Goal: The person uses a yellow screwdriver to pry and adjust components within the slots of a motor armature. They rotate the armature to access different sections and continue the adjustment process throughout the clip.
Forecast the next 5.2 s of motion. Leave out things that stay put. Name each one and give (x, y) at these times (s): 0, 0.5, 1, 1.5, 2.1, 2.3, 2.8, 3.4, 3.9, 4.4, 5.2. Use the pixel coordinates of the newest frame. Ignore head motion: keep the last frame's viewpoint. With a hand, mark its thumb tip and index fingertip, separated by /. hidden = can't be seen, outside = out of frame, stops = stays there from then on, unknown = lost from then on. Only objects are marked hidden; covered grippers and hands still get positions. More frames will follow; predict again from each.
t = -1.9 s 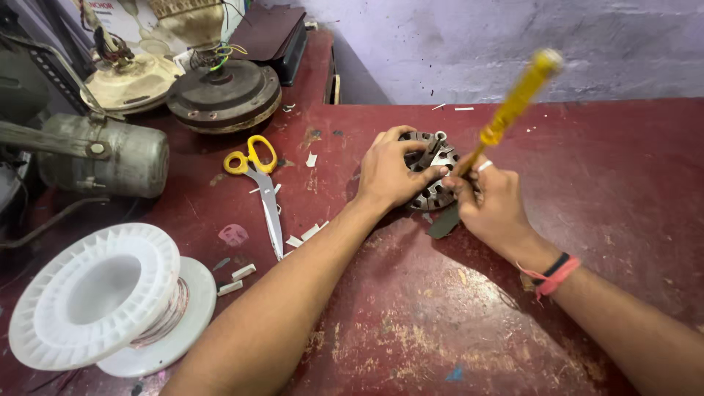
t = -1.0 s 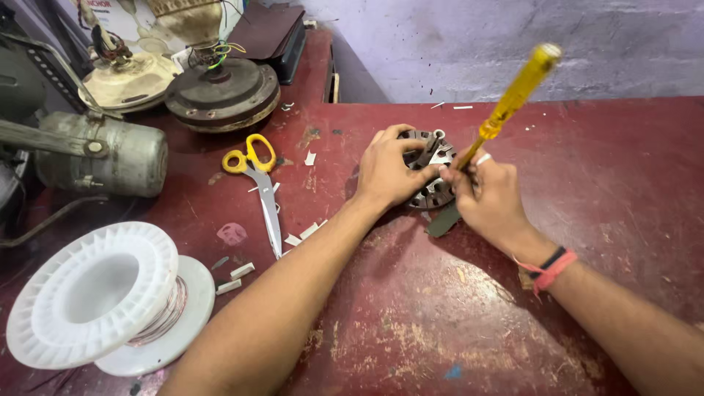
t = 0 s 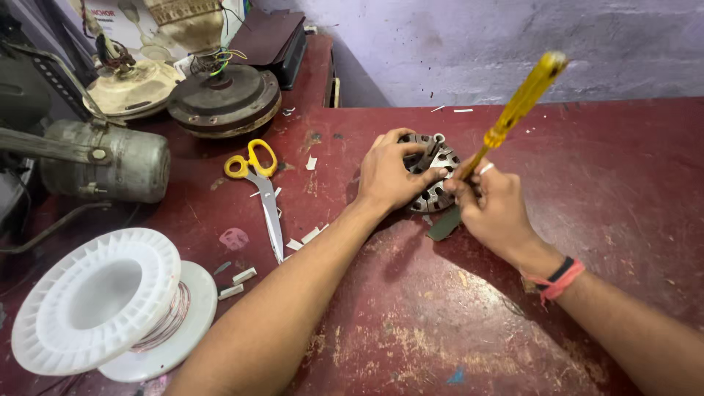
yellow screwdriver: (497, 133) (495, 126) (545, 130) (529, 162) stops
dark green sandpaper piece: (444, 224) (444, 224) (444, 224) (444, 224) (476, 169) (451, 171) (468, 163) (442, 185) (466, 183) (447, 183) (441, 185)
left hand: (442, 173)/(425, 149) (442, 173)/(424, 148) (437, 171)/(419, 149) (437, 170)/(421, 147) (435, 169)/(423, 148) (434, 169)/(422, 145) (434, 168)/(421, 143) (433, 163)/(425, 144) (428, 169)/(424, 138) (407, 141)/(402, 129) (411, 142)/(402, 135)
right hand: (458, 179)/(453, 174) (455, 178)/(456, 179) (531, 177)/(550, 184) (470, 216)/(463, 206) (482, 173)/(481, 171) (468, 185)/(462, 176) (492, 166)/(477, 162) (453, 221)/(432, 204) (443, 188)/(449, 185) (437, 199)/(442, 200) (430, 212)/(442, 194)

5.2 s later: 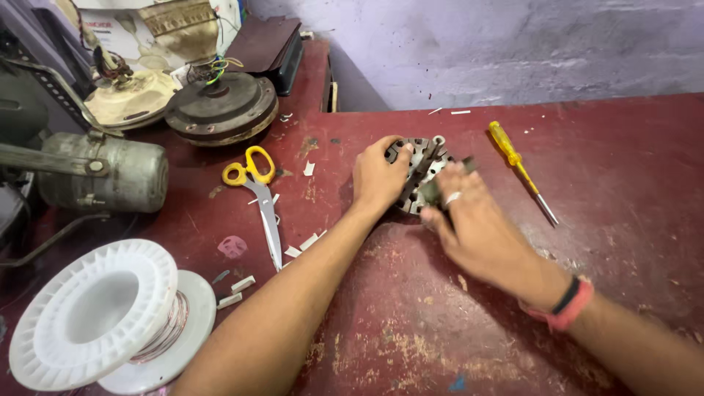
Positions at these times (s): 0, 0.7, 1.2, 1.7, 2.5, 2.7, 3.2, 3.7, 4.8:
dark green sandpaper piece: (438, 187) (438, 177) (434, 190) (438, 208) (440, 209) (448, 188) (439, 211) (442, 204) (447, 201)
right hand: (427, 215)/(439, 197) (404, 227)/(443, 164) (426, 211)/(422, 194) (435, 201)/(430, 177) (437, 192)/(447, 176) (439, 184)/(445, 165) (433, 197)/(442, 180) (439, 184)/(446, 177) (448, 189)/(449, 178)

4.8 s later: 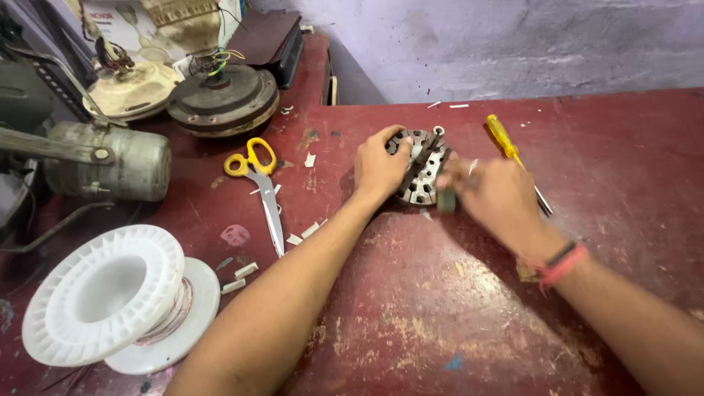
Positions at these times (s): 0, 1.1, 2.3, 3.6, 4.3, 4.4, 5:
slotted metal motor armature: (420, 167) (420, 168) (418, 167) (421, 170) (421, 166) (425, 160) (461, 157)
dark green sandpaper piece: (445, 192) (437, 191) (439, 184) (442, 182) (451, 177) (459, 167) (515, 124)
left hand: (408, 140)/(401, 129) (408, 139)/(401, 127) (408, 140)/(401, 130) (408, 141)/(400, 130) (414, 143)/(390, 108) (417, 138)/(394, 99) (466, 162)/(448, 143)
right hand: (446, 180)/(447, 170) (437, 176)/(439, 173) (431, 177)/(440, 162) (433, 164)/(440, 161) (432, 200)/(452, 149) (450, 200)/(470, 142) (516, 130)/(544, 113)

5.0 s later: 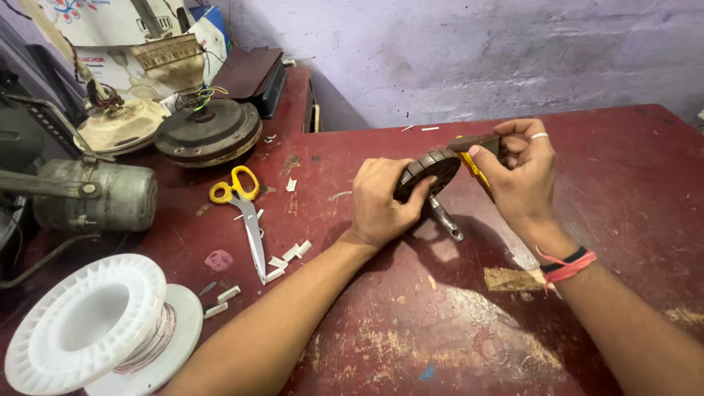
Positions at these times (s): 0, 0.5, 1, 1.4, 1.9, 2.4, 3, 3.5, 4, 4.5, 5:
slotted metal motor armature: (427, 176) (419, 178) (414, 168) (407, 165) (405, 166) (409, 168) (414, 169) (418, 183) (410, 179) stops
dark green sandpaper piece: (475, 144) (444, 155) (441, 168) (440, 190) (435, 212) (440, 205) (449, 156) (439, 164) (417, 167) (438, 138) (426, 171)
left hand: (431, 180)/(414, 164) (422, 181)/(415, 164) (419, 171)/(411, 155) (410, 160)/(396, 149) (407, 159)/(394, 148) (412, 163)/(400, 149) (419, 168)/(407, 152) (429, 182)/(423, 159) (419, 175)/(414, 154) (423, 182)/(416, 157) (423, 181)/(418, 159)
right hand: (476, 149)/(499, 133) (440, 164)/(447, 142) (447, 149)/(446, 140) (444, 156)/(437, 137) (449, 195)/(455, 177) (446, 196)/(451, 174) (450, 144)/(454, 139) (453, 151)/(439, 142) (436, 175)/(422, 149) (425, 185)/(426, 154) (441, 172)/(437, 147)

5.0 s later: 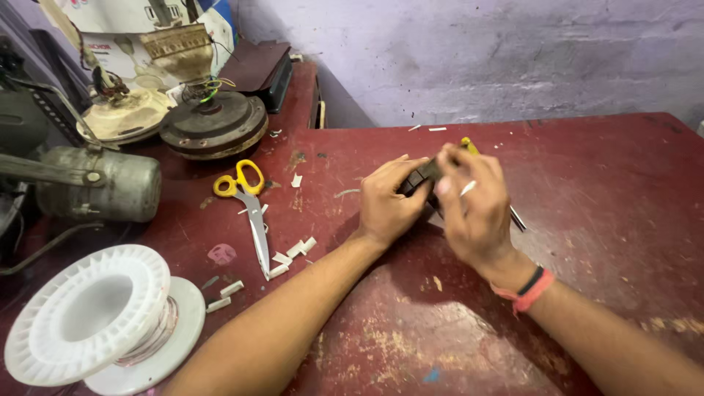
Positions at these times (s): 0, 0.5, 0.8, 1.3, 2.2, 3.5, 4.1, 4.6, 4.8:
dark green sandpaper piece: (435, 168) (436, 154) (438, 160) (442, 160) (427, 176) (452, 153) (453, 149) (441, 163) (449, 157)
left hand: (430, 179)/(426, 157) (428, 174)/(423, 157) (432, 179)/(427, 160) (433, 182)/(430, 159) (437, 179)/(433, 164) (436, 178)/(436, 165) (433, 182)/(434, 171) (434, 180)/(431, 159) (436, 181)/(430, 161)
right hand: (450, 170)/(447, 145) (447, 153)/(444, 148) (437, 164)/(442, 155) (444, 158)/(447, 159) (432, 160)/(442, 161) (441, 154)/(451, 160) (433, 157)/(447, 163) (443, 149)/(453, 159) (450, 147)/(456, 158)

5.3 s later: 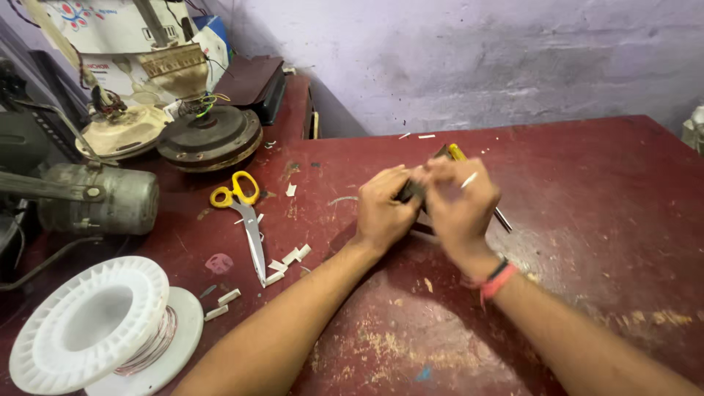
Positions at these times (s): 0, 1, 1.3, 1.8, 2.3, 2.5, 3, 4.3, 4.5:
dark green sandpaper piece: (438, 157) (433, 169) (438, 167) (425, 180) (433, 167) (432, 169) (423, 182) (430, 178) (437, 166)
right hand: (424, 168)/(434, 173) (439, 155)/(446, 161) (449, 153)/(455, 157) (431, 160)/(443, 162) (440, 155)/(445, 154) (438, 164)/(444, 163) (434, 162)/(440, 167) (442, 154)/(443, 168) (443, 158)/(441, 174)

